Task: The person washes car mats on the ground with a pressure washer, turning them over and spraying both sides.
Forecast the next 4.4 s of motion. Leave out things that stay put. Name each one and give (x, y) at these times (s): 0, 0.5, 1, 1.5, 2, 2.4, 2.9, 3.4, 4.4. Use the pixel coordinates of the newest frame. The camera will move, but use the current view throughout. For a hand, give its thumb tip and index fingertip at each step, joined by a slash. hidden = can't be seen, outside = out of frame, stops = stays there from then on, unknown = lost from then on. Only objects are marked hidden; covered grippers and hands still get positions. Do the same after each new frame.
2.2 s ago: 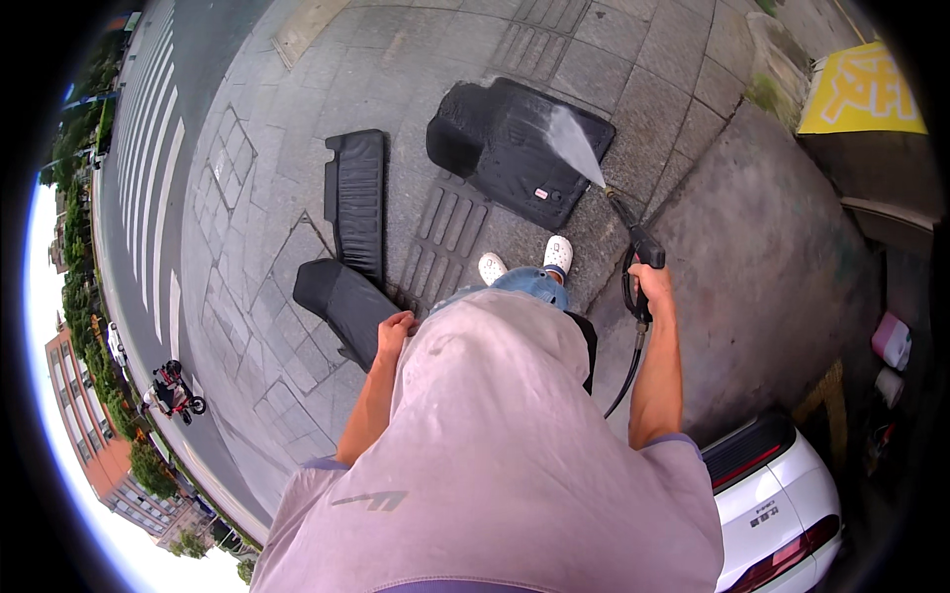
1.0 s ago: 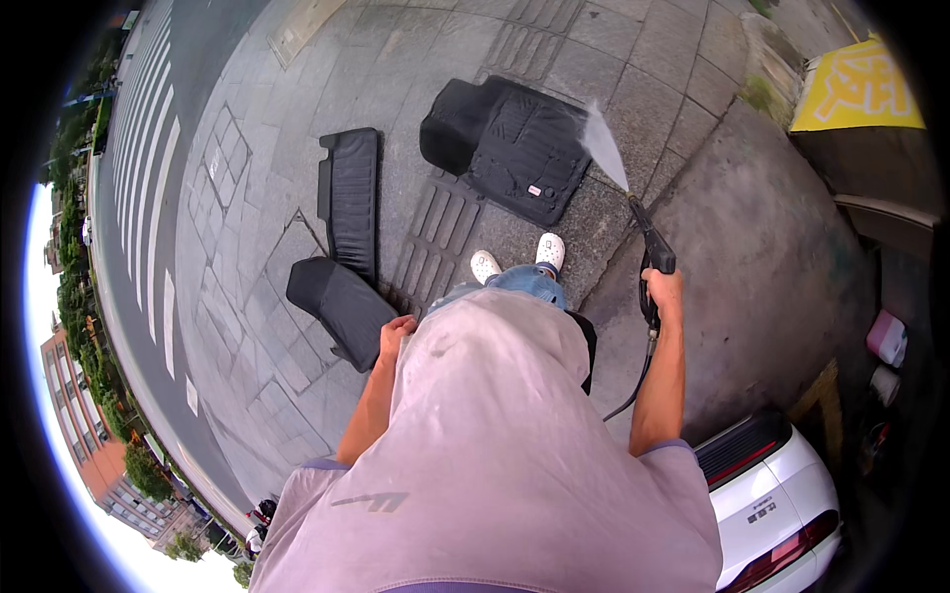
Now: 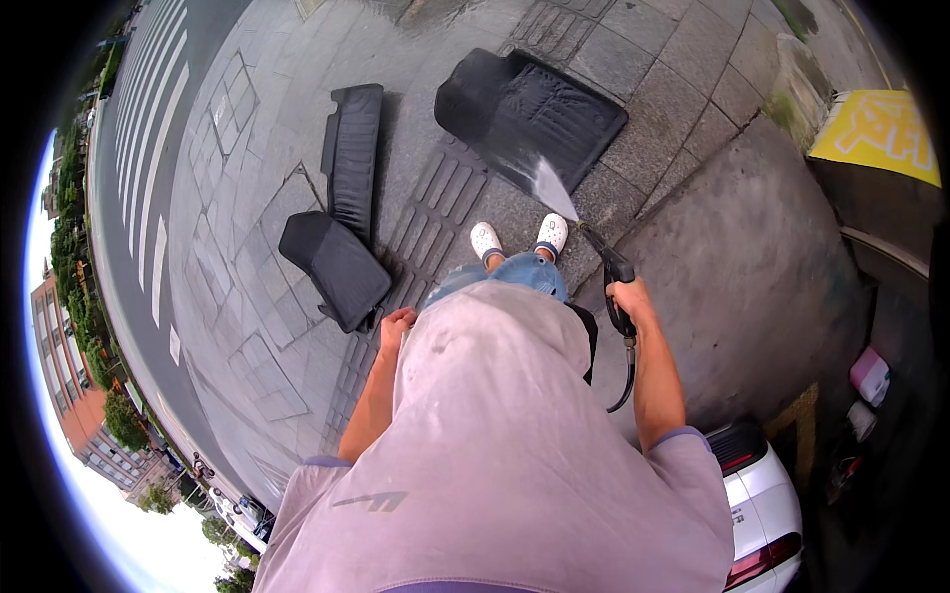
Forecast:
black pressure washer gun with hose: (613, 265) (600, 253) (623, 260) (658, 274) (615, 257) (640, 271) (608, 322) (589, 303) (591, 264)
left hand: (412, 310)/(414, 309) (413, 303)/(415, 300) (408, 292)/(412, 289) (419, 294)/(422, 293) (427, 261)/(427, 254) (412, 243)/(413, 238) (395, 150)/(401, 151) (441, 141)/(446, 141) (428, 170)/(432, 168)
right hand: (613, 291)/(615, 294) (598, 281)/(599, 283) (619, 293)/(619, 294) (648, 302)/(648, 304) (610, 291)/(611, 293) (622, 302)/(624, 302) (568, 342)/(573, 343) (559, 332)/(565, 331) (576, 300)/(581, 296)

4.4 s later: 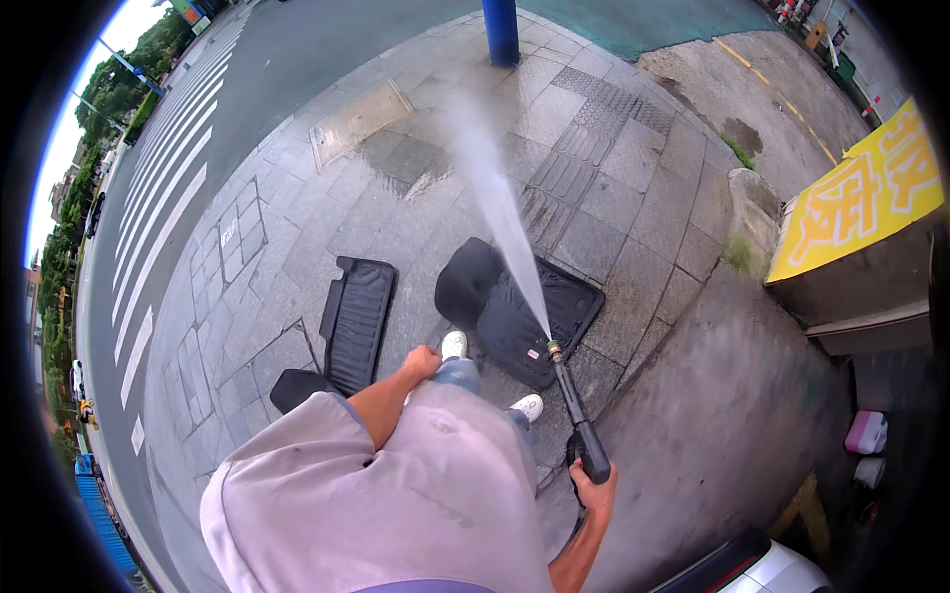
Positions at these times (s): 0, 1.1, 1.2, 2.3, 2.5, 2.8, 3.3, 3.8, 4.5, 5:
black car mat with small label: (517, 308) (516, 313) (508, 302) (411, 131) (431, 117) (499, 65) (589, 15) (560, 66) stops
black pressure washer gun with hose: (585, 437) (554, 439) (557, 446) (616, 316) (614, 236) (637, 118) (648, 92) (649, 109) (641, 110) (603, 97)
left hand: (437, 360)/(440, 358) (454, 286)/(448, 296) (454, 281)/(450, 290) (393, 88)/(380, 93) (423, 62)/(410, 67) (484, 15)/(471, 21) outside (496, 59)/(494, 61) (459, 242)/(458, 254) (424, 338)/(428, 348)
right hand: (575, 466)/(578, 463) (527, 455)/(532, 454) (527, 468)/(535, 466) (603, 332)/(608, 335) (604, 248)/(611, 257) (626, 123)/(632, 131) (630, 90)/(635, 93) (628, 106)/(635, 109) (628, 129)/(633, 125) (594, 127)/(597, 128)

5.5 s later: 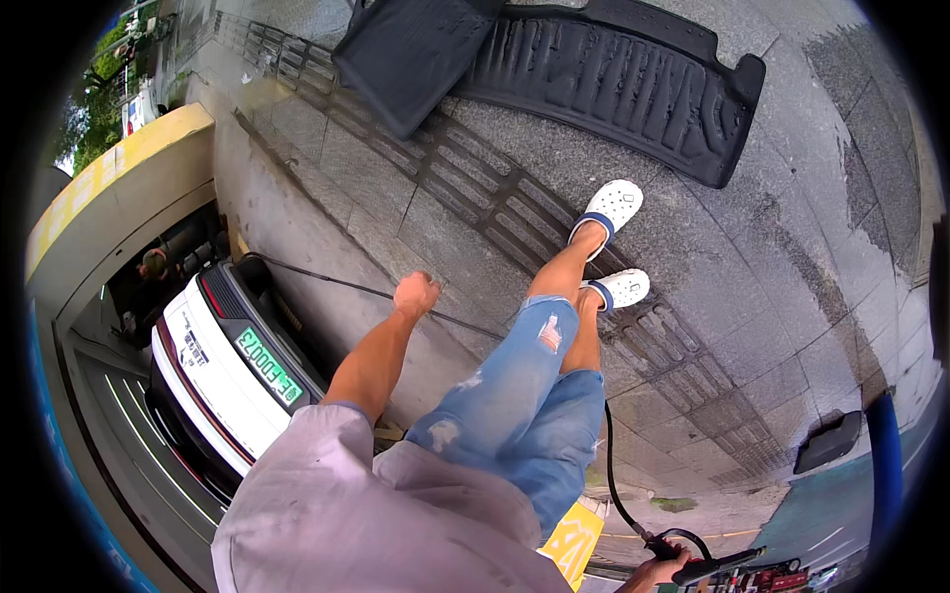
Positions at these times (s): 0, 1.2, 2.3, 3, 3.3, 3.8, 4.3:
black contoured car mat: (411, 52) (395, 25) (886, 233) (889, 367) (863, 390) stops
black pressure washer gun with hose: (705, 566) outside (654, 555) (647, 563) (622, 581) (652, 570) (656, 568)
left hand: (435, 280)/(428, 276) (340, 70)/(334, 64) unknown
right hand: (689, 547)/(689, 547) (548, 570)/(552, 574) (646, 550)/(644, 548) (645, 561)/(644, 560) (618, 579)/(617, 577) (647, 566)/(648, 565) (645, 555)/(648, 556)

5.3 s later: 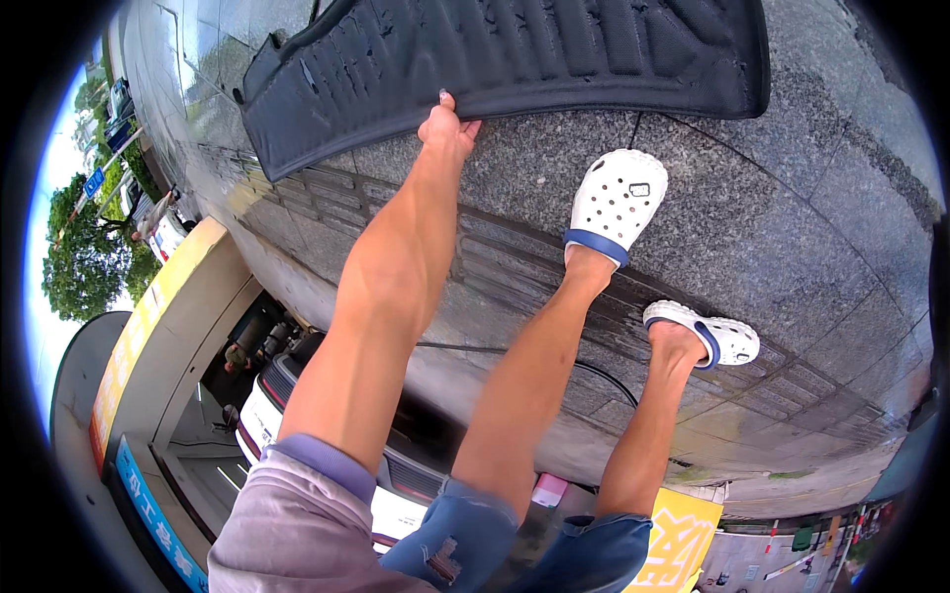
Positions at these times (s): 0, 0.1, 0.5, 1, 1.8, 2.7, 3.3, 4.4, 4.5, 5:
long black ribbed car mat: (497, 59) (491, 53) outside hidden hidden outside hidden (779, 542) stops
black pressure washer gun with hose: hidden hidden hidden outside outside (617, 570) (629, 570) (663, 577) (663, 573) (678, 564)
left hand: (441, 86)/(453, 98) (432, 94)/(444, 100) (249, 135)/(267, 130) unknown
right hand: outside outside outside outside outside (618, 573)/(617, 569) (630, 574)/(628, 571) (659, 590)/(654, 585) (661, 583)/(656, 579) (675, 574)/(670, 569)

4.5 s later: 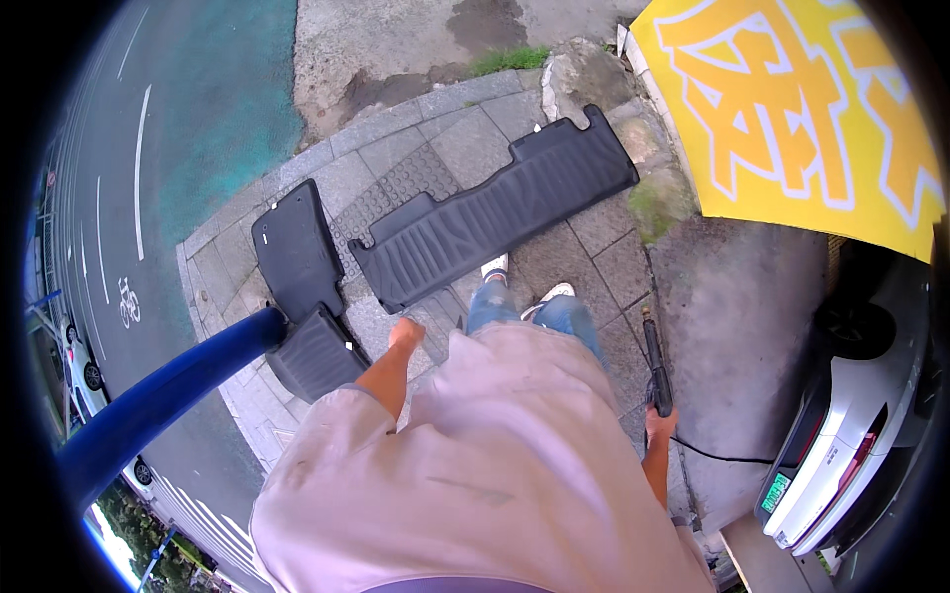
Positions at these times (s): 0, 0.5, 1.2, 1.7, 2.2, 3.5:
black pressure washer gun with hose: (659, 378) (643, 364) (618, 389) (644, 431) (708, 486) outside
left hand: (418, 329)/(410, 328) (426, 321)/(422, 327) (450, 286)/(448, 284) (660, 402)/(664, 408) (739, 469)/(728, 470) outside
right hand: (650, 405)/(658, 398) (636, 392)/(642, 387) (611, 419)/(622, 414) (620, 457)/(638, 448) (686, 503)/(690, 491) outside

